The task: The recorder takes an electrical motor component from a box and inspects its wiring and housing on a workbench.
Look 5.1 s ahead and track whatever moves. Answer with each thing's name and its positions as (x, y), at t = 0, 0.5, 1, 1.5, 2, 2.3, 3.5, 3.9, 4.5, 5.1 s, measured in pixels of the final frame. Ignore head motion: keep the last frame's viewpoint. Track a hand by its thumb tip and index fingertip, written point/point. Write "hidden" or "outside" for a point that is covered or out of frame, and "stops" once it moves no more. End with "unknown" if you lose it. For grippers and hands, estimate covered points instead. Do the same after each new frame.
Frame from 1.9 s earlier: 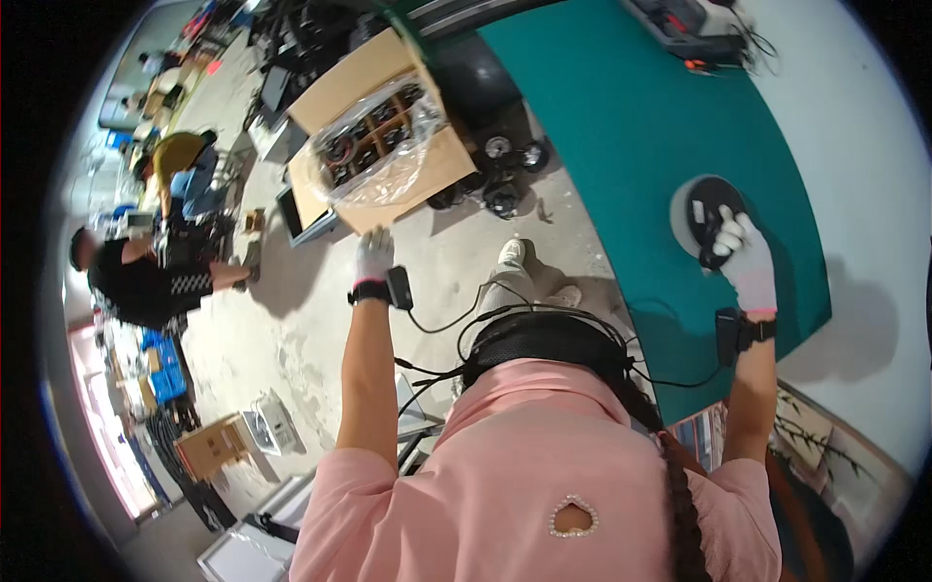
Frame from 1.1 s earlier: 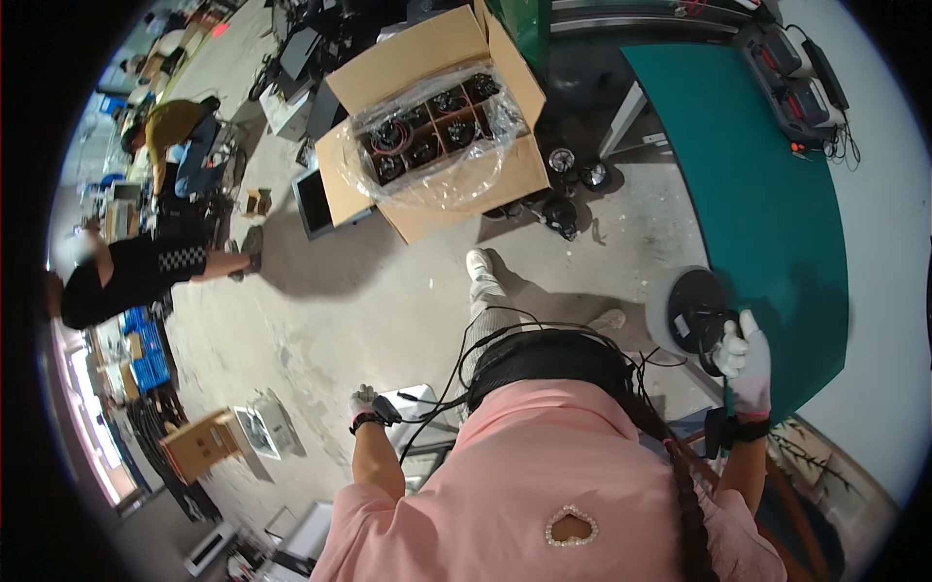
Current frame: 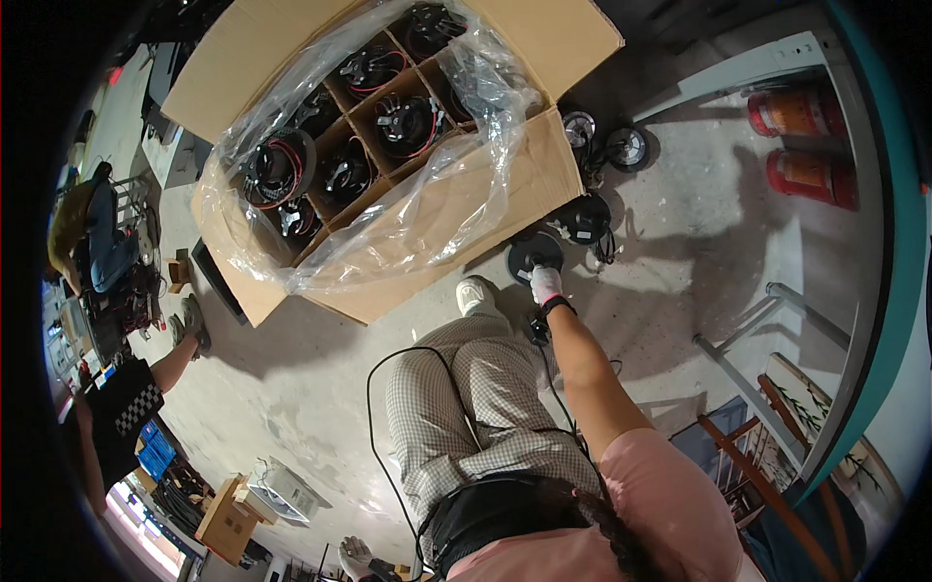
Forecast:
round black and silver electric motor: (534, 258) (581, 239) (556, 248) (556, 248) (556, 248) (556, 248) (556, 248) (556, 248) (556, 248) hidden
round electric motor with red and black wires: (277, 167) (277, 167) (277, 167) (277, 167) (273, 145) (274, 151) (328, 325) (580, 395) hidden hidden
round electric motor with red and black wires: (408, 125) (408, 125) (408, 125) (408, 125) (408, 125) (408, 125) (445, 159) (731, 532) (787, 540) (872, 428)
left hand: (335, 542)/(339, 535) (333, 523)/(338, 518) (315, 513)/(320, 504) (278, 378)/(287, 367) (309, 182)/(278, 154) (306, 180)/(291, 155) (341, 345)/(317, 304) (529, 384)/(507, 308) unknown
right hand: (539, 258)/(534, 274) (552, 262)/(557, 266) (623, 332)/(622, 310) (663, 415)/(661, 413) (593, 292)/(588, 289) (445, 176)/(448, 150) (475, 228)/(476, 158) (701, 561)/(748, 521) (770, 560)/(794, 540) (874, 450)/(876, 429)

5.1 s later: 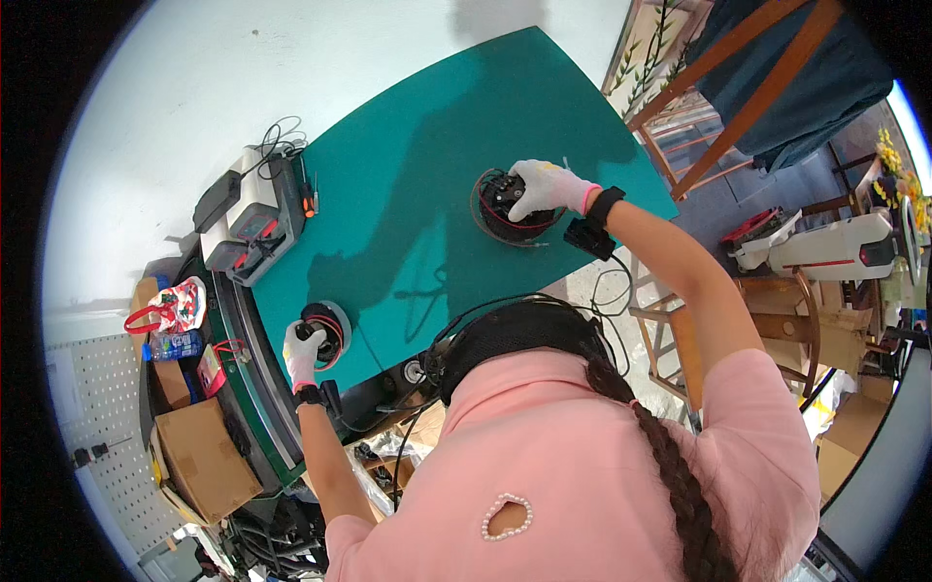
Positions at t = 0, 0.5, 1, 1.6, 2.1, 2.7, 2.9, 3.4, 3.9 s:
round electric motor with red and black wires: (513, 204) (515, 203) (509, 209) (515, 210) (520, 223) (525, 223) (522, 222) (515, 221) (513, 221)
left hand: (319, 333)/(301, 323) (320, 331)/(294, 323) (468, 215)/(448, 188) (481, 228)/(485, 229) (553, 254)/(561, 251) (521, 222)/(527, 195) (524, 226)/(523, 201) (515, 210)/(494, 200) (516, 210)/(494, 200)
right hand: (518, 217)/(518, 183) (520, 214)/(510, 178) (607, 164)/(605, 146) (593, 216)/(590, 204) (603, 251)/(594, 259) (575, 246)/(557, 256) (575, 234)/(568, 233) (541, 201)/(530, 201) (559, 167)/(556, 162)

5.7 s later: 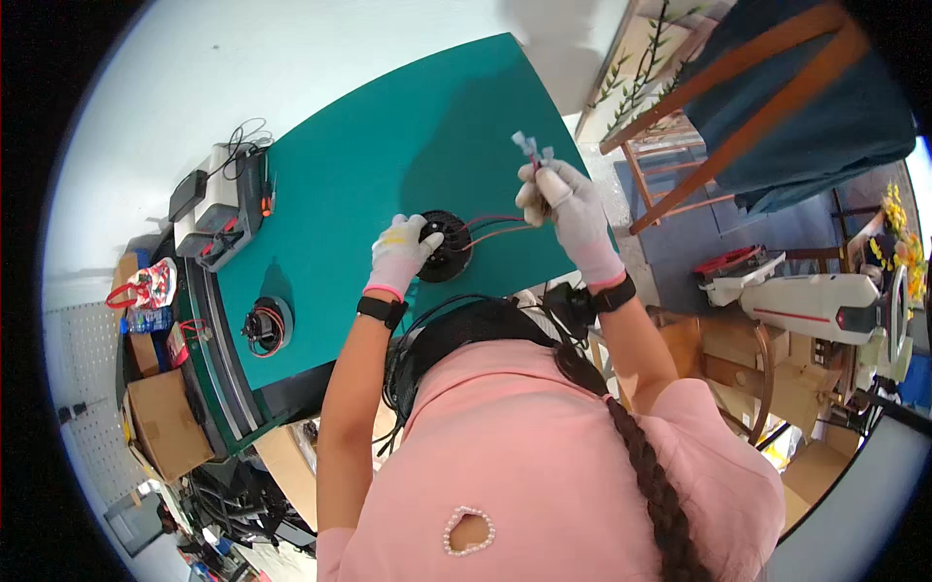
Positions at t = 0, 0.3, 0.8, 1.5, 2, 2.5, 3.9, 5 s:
round electric motor with red and black wires: (438, 246) (443, 249) (410, 239) (429, 239) (431, 241) (436, 244) stops
left hand: (434, 234)/(417, 225) (464, 190)/(477, 175) (486, 196)/(497, 186) (512, 212)/(515, 191) (517, 221)/(523, 197) (526, 229)/(530, 204) (540, 203)/(541, 191) (460, 283)/(464, 277)
right hand: (545, 172)/(527, 178) (494, 210)/(477, 209) (501, 205)/(484, 211) (513, 216)/(505, 228) (519, 226)/(503, 230) (524, 231)/(508, 234) (581, 167)/(555, 160) (630, 193)/(605, 190)

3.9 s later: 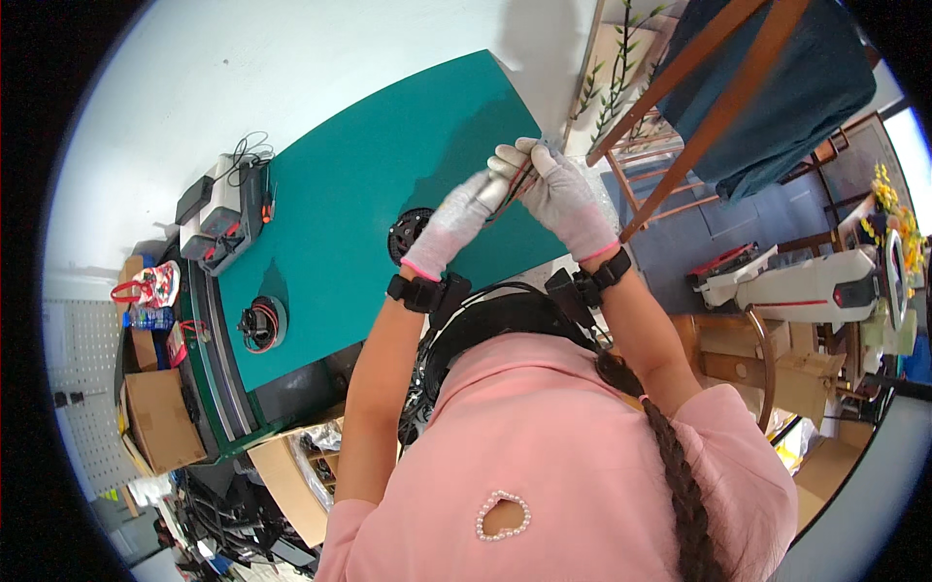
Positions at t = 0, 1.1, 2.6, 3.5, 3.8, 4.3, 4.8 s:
round electric motor with red and black wires: (417, 237) (419, 247) (422, 247) stops
left hand: (505, 184)/(509, 178) (442, 278)/(448, 275) (383, 285)/(391, 283) (399, 253)/(405, 252) (397, 252)/(404, 252) (398, 251)/(404, 251) (397, 245)/(403, 244)
right hand: (540, 149)/(517, 146) (598, 180)/(576, 182) (586, 179)/(568, 185) (638, 215)/(619, 209) (639, 214)/(619, 208) (637, 225)/(618, 218) (635, 224)/(616, 217)

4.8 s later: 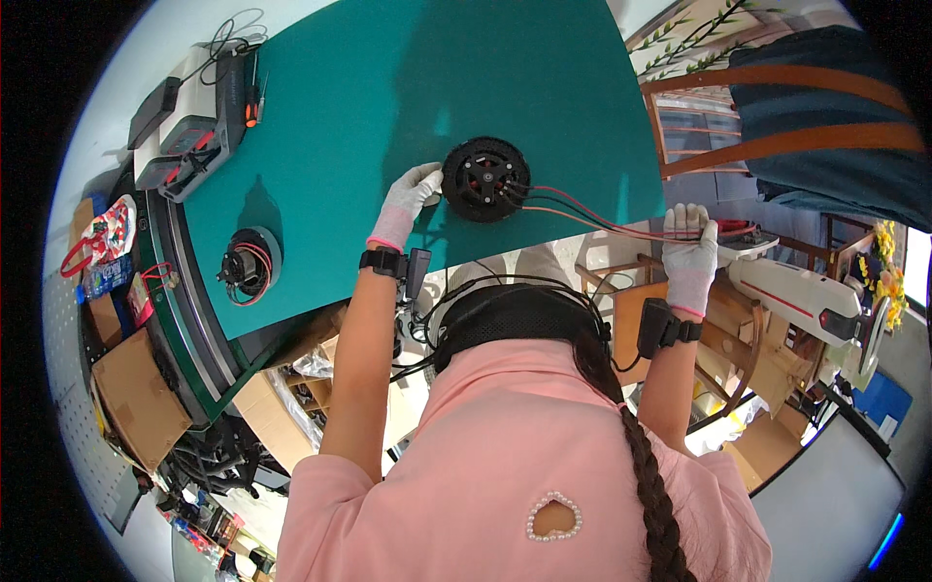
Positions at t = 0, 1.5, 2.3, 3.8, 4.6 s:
round electric motor with red and black wires: (485, 179) (484, 178) (685, 209) (746, 150) (700, 163)
left hand: (439, 171)/(440, 167) (444, 167)/(448, 165) (661, 251)/(654, 217) (745, 235)/(736, 173) (553, 169)/(632, 132)
right hand: (716, 223)/(701, 210) (493, 201)/(470, 177) (640, 169)/(605, 168) (764, 119)/(728, 96) (784, 174)/(744, 130)

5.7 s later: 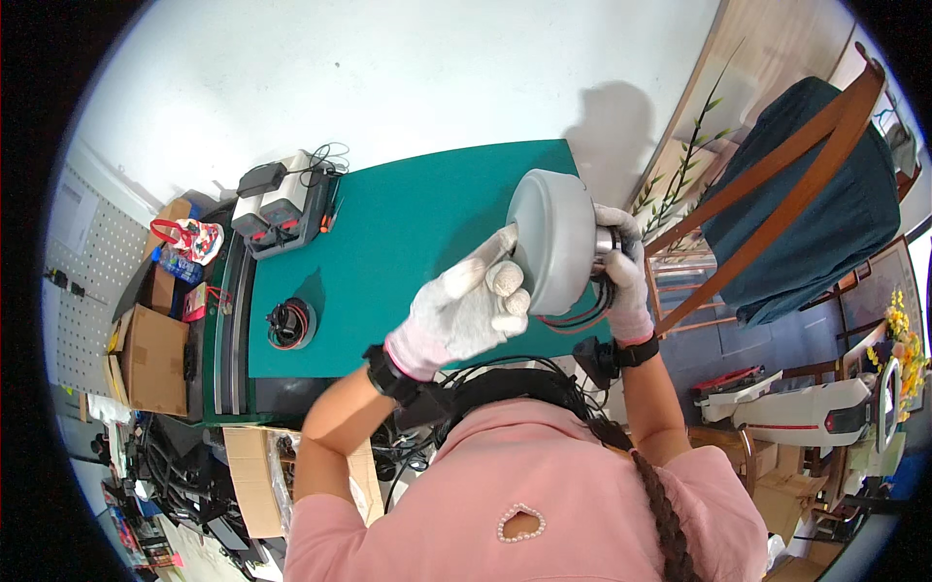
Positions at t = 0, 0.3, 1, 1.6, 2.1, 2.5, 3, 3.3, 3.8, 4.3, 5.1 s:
round electric motor with red and black wires: (561, 243) (558, 244) (555, 251) (538, 274) (546, 283) (524, 259) (490, 284) (503, 296) stops
left hand: (489, 271)/(528, 245) (499, 292)/(535, 230) (512, 292)/(526, 260) (495, 294)/(502, 233) (503, 303)/(508, 268) (451, 279)/(490, 278) (407, 308)/(435, 327) (365, 298)/(387, 306) (322, 336)/(334, 340) (330, 333)/(346, 338) (358, 324)/(371, 328)
right hand: (605, 257)/(597, 213) (586, 253)/(598, 191) (596, 243)/(589, 216) (575, 302)/(579, 258) (593, 276)/(569, 244) (499, 323)/(493, 287) (545, 291)/(503, 287) (504, 293)/(523, 268) (493, 306)/(496, 283) (493, 314)/(493, 279) (590, 265)/(604, 257)

